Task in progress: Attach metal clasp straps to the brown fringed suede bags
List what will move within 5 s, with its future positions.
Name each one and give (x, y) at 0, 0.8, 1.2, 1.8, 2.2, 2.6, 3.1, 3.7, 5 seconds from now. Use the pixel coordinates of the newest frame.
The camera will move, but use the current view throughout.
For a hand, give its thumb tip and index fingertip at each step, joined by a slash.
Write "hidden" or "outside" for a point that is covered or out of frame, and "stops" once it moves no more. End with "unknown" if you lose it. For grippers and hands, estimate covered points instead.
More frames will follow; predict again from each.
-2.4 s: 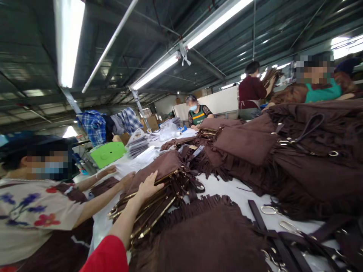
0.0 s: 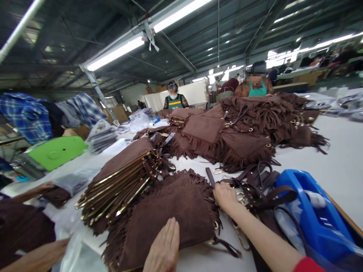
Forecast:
brown fringed suede bag: (167, 215) (167, 215) (167, 215) (167, 215) (167, 215) (167, 215) (165, 224) (165, 218) (174, 218)
brown strap with metal clasp: (212, 180) (224, 205) (223, 226) outside outside (223, 250) (241, 235) (224, 224) hidden
left hand: (167, 243)/(179, 226) outside/(193, 224) (208, 259)/(215, 259) (204, 257)/outside (202, 253)/outside (198, 252)/(205, 255) (225, 240)/(217, 221) (210, 225)/(213, 221) (192, 260)/(196, 254)
right hand: (214, 189)/(215, 190) (217, 200)/(223, 204) (222, 228)/(234, 244) outside/(199, 264) outside (223, 260)/(218, 254) (241, 242)/(237, 241) (227, 227)/(226, 231) unknown

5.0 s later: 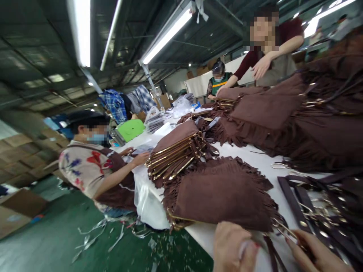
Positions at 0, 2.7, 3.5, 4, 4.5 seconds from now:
brown fringed suede bag: (221, 196) (235, 207) stops
brown strap with metal clasp: hidden (224, 205) (221, 215) (220, 217) (216, 214)
left hand: (245, 239)/(247, 236) (218, 214)/(225, 208) (222, 228)/(224, 211) (223, 231)/(224, 212) (216, 226)/(219, 207)

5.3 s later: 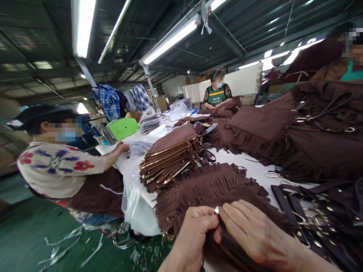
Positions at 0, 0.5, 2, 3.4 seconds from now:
brown fringed suede bag: (238, 208) (235, 206) (235, 213) (238, 217)
left hand: (219, 225)/(221, 238) (221, 222)/(223, 238) (220, 230)/(221, 206) (218, 231)/(222, 210)
right hand: (235, 228)/(222, 224) (235, 216)/(224, 207) (234, 224)/(223, 215) (227, 215)/(223, 220)

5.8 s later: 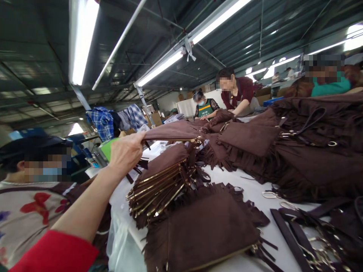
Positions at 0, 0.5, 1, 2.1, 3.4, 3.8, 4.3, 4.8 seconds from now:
brown fringed suede bag: (173, 133) (162, 158) stops
brown fringed suede bag: (204, 230) (204, 230) (200, 235) (196, 241) (200, 241) (200, 241) (193, 239) (195, 237)
brown strap with metal clasp: hidden hidden hidden outside outside outside outside (264, 250)
left hand: (141, 140)/(145, 133) (170, 184)/(167, 173) (235, 246)/(232, 224) (225, 268)/(224, 248) outside outside (256, 258)/(258, 255) (247, 246)/(254, 255)

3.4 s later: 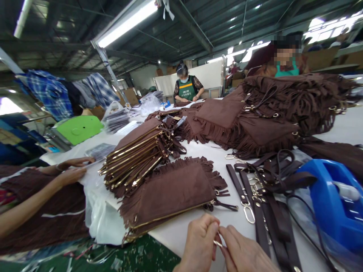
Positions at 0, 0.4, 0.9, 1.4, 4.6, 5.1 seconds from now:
brown fringed suede bag: (173, 193) (173, 193) (168, 193) (170, 192) (169, 196) (176, 201)
brown strap with metal clasp: (219, 242) (225, 224) (236, 211) (220, 190) (180, 178) (175, 181)
left hand: (217, 222)/(221, 231) (217, 209)/(223, 218) (214, 196)/(216, 194) (209, 190)/(213, 195) (173, 185)/(166, 165) (176, 184)/(185, 184)
right hand: (224, 242)/(215, 235) (230, 229)/(223, 225) (240, 213)/(234, 211) (221, 189)/(218, 192) (181, 181)/(179, 189) (177, 180)/(177, 188)

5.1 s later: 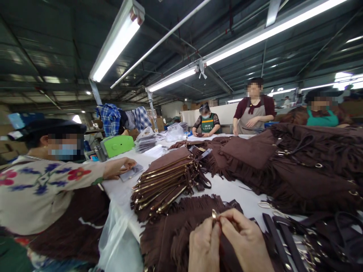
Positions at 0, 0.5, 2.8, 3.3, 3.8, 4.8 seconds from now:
brown fringed suede bag: (224, 238) (218, 243) (171, 158) stops
brown fringed suede bag: (170, 230) (170, 230) (170, 230) (202, 227) (215, 232) (214, 235)
left hand: (216, 220)/(222, 222) (213, 219)/(216, 212) (173, 171)/(171, 161) outside/(226, 239) (222, 251)/(224, 246) outside/(221, 260)
right hand: (221, 215)/(219, 224) (222, 226)/(218, 232) unknown

